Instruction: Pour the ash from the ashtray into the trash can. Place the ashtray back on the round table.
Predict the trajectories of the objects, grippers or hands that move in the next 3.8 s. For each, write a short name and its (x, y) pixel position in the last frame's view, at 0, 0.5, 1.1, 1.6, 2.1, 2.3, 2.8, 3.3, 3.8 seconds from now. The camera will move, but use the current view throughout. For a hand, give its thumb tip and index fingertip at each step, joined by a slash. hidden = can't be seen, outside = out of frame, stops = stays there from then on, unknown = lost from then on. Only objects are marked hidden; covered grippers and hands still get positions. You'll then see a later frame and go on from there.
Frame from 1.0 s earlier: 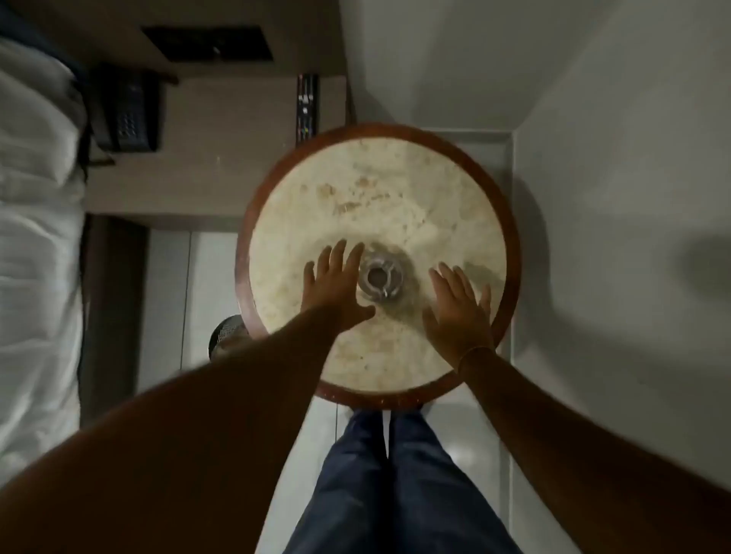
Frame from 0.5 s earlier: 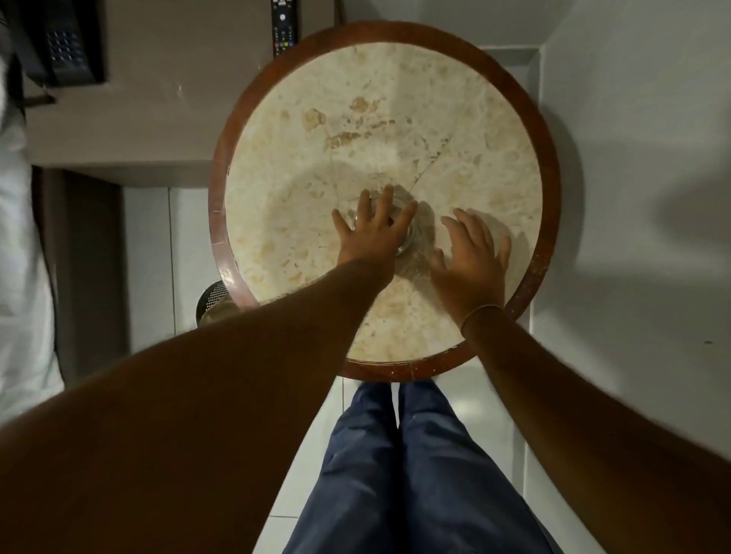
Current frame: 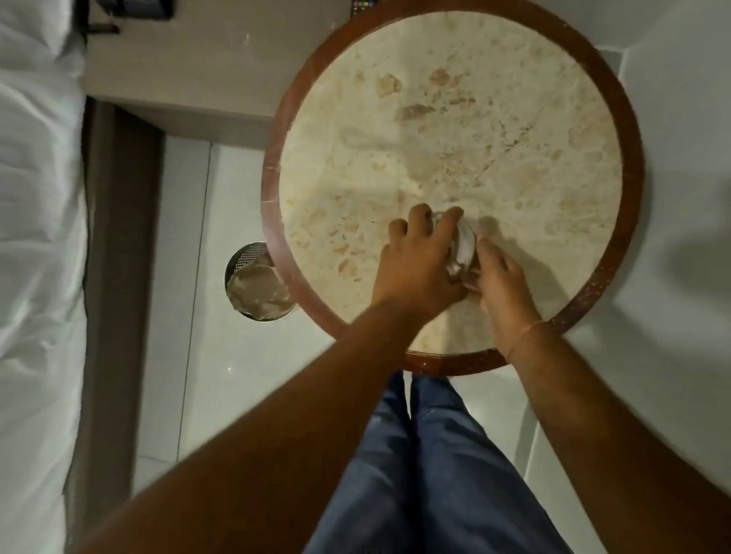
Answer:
steel ashtray lid with a center hole: (449, 244) (320, 332) (216, 434) (228, 437) (209, 435) (186, 431) (187, 393) (315, 317) (446, 221)
round steel ashtray bowl: (453, 248) (335, 328) (152, 310) (172, 304) (155, 317) (110, 311) (232, 324) (347, 309) (449, 224)
left hand: (465, 288)/(452, 210) (357, 348)/(301, 287) (243, 418)/(191, 418) (244, 422)/(210, 429) (223, 419)/(192, 428) (198, 414)/(170, 422) (217, 384)/(165, 364) (355, 338)/(303, 267) (463, 259)/(445, 185)
right hand: (476, 239)/(449, 244) (324, 279)/(308, 306) (121, 316)/(140, 291) (153, 323)/(157, 278) (141, 338)/(125, 294) (103, 333)/(76, 290) (199, 297)/(230, 303) (339, 275)/(328, 290) (513, 251)/(496, 254)

